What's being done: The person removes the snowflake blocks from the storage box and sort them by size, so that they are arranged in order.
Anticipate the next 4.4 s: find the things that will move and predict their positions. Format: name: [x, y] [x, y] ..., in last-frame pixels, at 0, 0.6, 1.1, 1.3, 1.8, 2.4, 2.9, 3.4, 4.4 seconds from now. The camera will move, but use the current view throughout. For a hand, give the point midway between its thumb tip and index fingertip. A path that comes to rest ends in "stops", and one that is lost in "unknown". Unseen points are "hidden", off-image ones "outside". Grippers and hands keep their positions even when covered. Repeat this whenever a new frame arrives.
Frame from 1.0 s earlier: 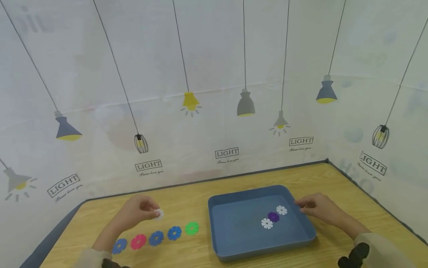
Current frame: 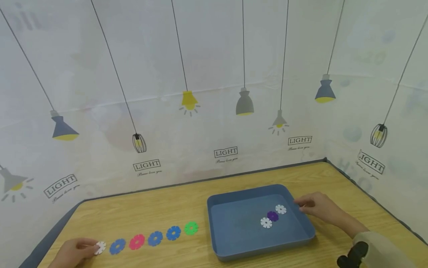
white snowflake block: [266, 223] [266, 223] [266, 223] [266, 223] [266, 223] [266, 223] [267, 223] [267, 222] [261, 214]
left hand: [107, 241] [107, 243] [114, 227] [143, 207] [228, 187] [262, 202] [264, 213] [263, 216] [256, 207]

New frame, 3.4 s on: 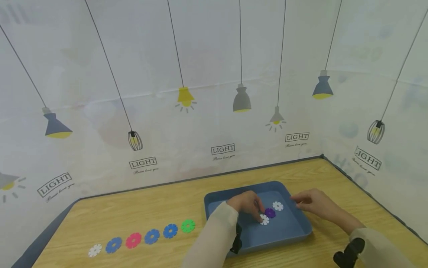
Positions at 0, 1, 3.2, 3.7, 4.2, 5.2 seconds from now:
white snowflake block: [264, 220] [258, 211] hidden hidden [78, 255] [78, 255]
left hand: [260, 213] [254, 205] unknown

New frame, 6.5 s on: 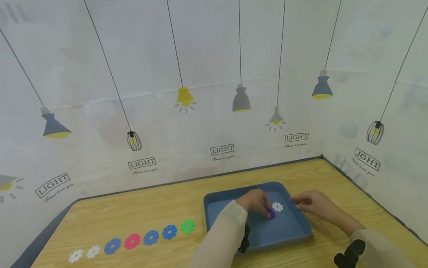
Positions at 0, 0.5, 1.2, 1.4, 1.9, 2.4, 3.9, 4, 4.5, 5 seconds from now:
purple snowflake block: [270, 214] [270, 213] [258, 201] [242, 197] [186, 195] [123, 211] hidden hidden hidden [59, 260]
left hand: [267, 209] [265, 209] [255, 196] [240, 192] [187, 190] [128, 206] unknown

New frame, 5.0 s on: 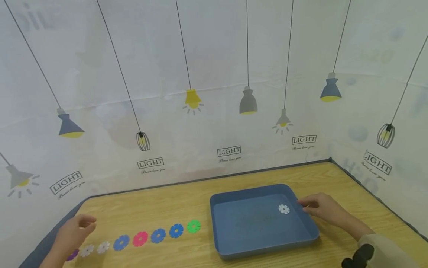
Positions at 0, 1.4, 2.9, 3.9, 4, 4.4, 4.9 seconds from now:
white snowflake block: [284, 209] [284, 209] [280, 209] [238, 195] [228, 193] [185, 187] [132, 191]

